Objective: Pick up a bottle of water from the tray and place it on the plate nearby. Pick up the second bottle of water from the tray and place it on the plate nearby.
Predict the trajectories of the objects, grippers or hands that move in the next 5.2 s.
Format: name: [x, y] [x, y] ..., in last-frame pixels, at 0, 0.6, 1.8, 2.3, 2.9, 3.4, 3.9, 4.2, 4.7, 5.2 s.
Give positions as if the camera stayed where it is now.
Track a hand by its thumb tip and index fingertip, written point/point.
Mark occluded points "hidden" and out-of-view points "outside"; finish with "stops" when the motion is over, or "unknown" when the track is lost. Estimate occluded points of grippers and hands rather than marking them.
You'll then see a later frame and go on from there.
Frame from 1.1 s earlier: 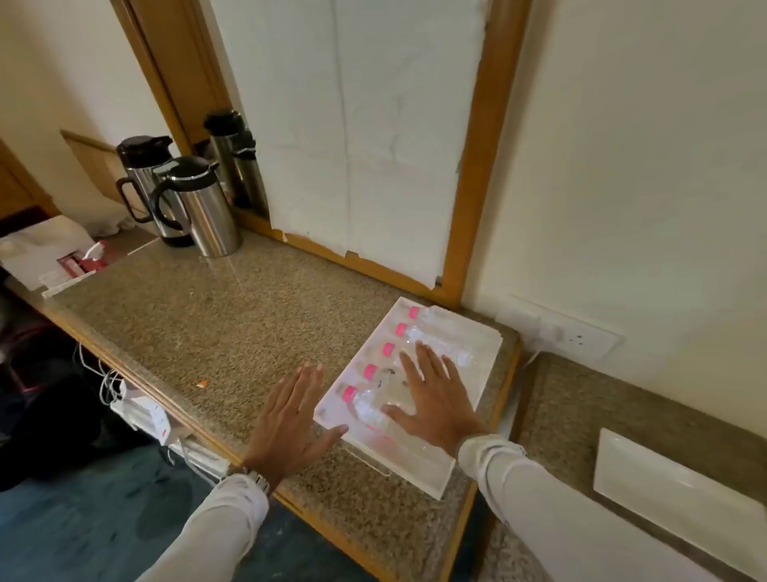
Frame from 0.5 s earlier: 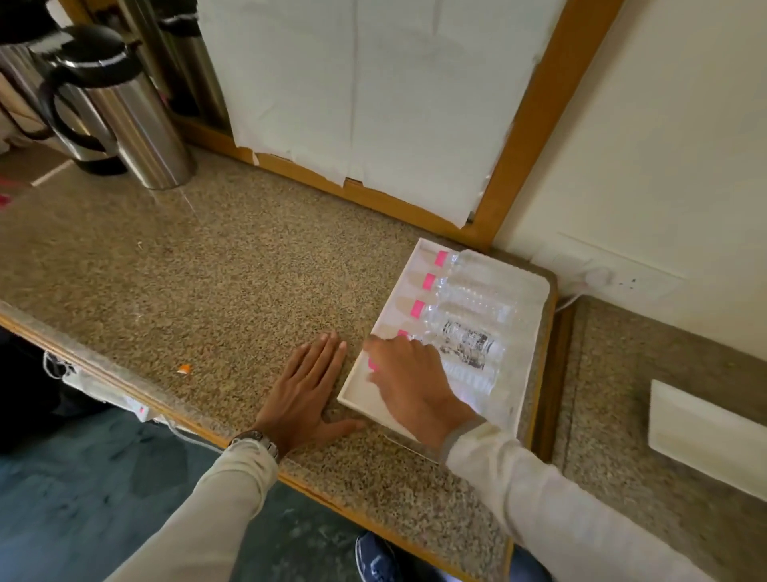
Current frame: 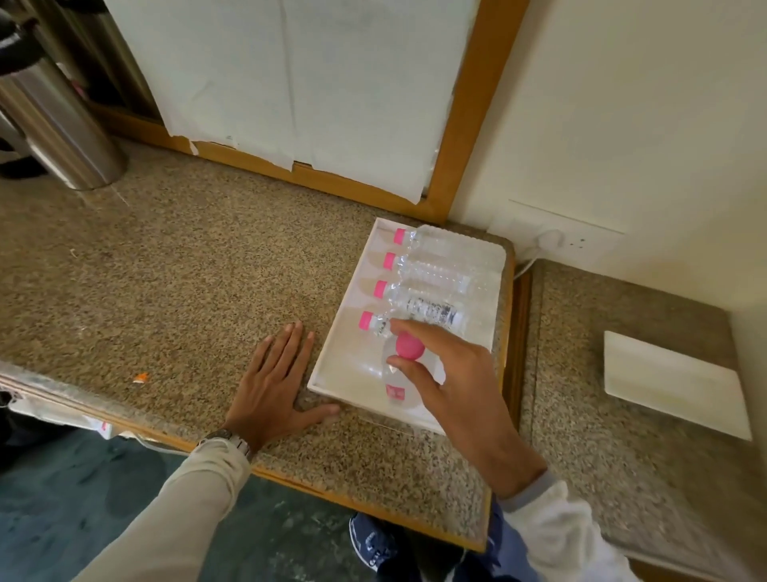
clear water bottle with pink cap: [403, 372] [587, 347] [685, 359] stops
clear water bottle with pink cap: [413, 337] [413, 337] [413, 337] [413, 337] [413, 337] [407, 342] [389, 332] [403, 329] [585, 314] outside
left hand: [337, 409]/[307, 341] [450, 388]/[411, 314] [617, 411]/[584, 352] [643, 408]/[606, 337] [386, 361]/[348, 306] [330, 391]/[302, 337] [330, 392]/[303, 339] [334, 392]/[304, 339] [479, 372]/[445, 297] [635, 381]/[594, 311]
right hand: [393, 357]/[389, 321] [622, 326]/[627, 277] [722, 345]/[729, 323] [707, 344]/[729, 306] [385, 322]/[382, 306] [357, 333]/[348, 322] [373, 312]/[380, 288] [389, 311]/[394, 288] [594, 283]/[601, 254] outside

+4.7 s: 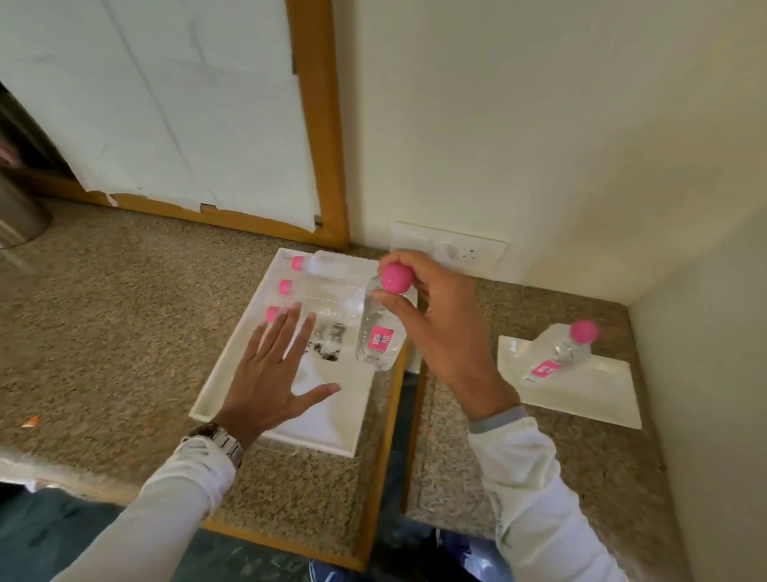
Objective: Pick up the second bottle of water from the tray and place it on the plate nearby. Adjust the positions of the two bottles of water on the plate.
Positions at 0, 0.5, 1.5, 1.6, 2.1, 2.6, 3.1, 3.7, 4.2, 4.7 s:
clear water bottle with pink cap: [386, 318] [580, 256] [646, 368] [643, 370] [645, 367] [637, 369] stops
white rectangular plate: [567, 382] [567, 382] [567, 382] [567, 382] [567, 382] [567, 382] [571, 379] [559, 383] [554, 384] [530, 392]
left hand: [338, 385]/[311, 316] [502, 380]/[468, 317] [518, 416]/[482, 355] [517, 416]/[483, 354] [518, 415]/[484, 355] [532, 390]/[509, 330] [554, 386]/[548, 331] [521, 384]/[521, 336] [499, 358]/[500, 343] [482, 364]/[483, 346]
right hand: [372, 289]/[381, 262] [587, 229]/[596, 205] [646, 356]/[650, 335] [643, 360]/[647, 337] [639, 358]/[645, 333] [615, 406]/[635, 351] [601, 405]/[632, 345] [625, 407]/[619, 356] [630, 374]/[635, 375] [608, 395]/[604, 392]

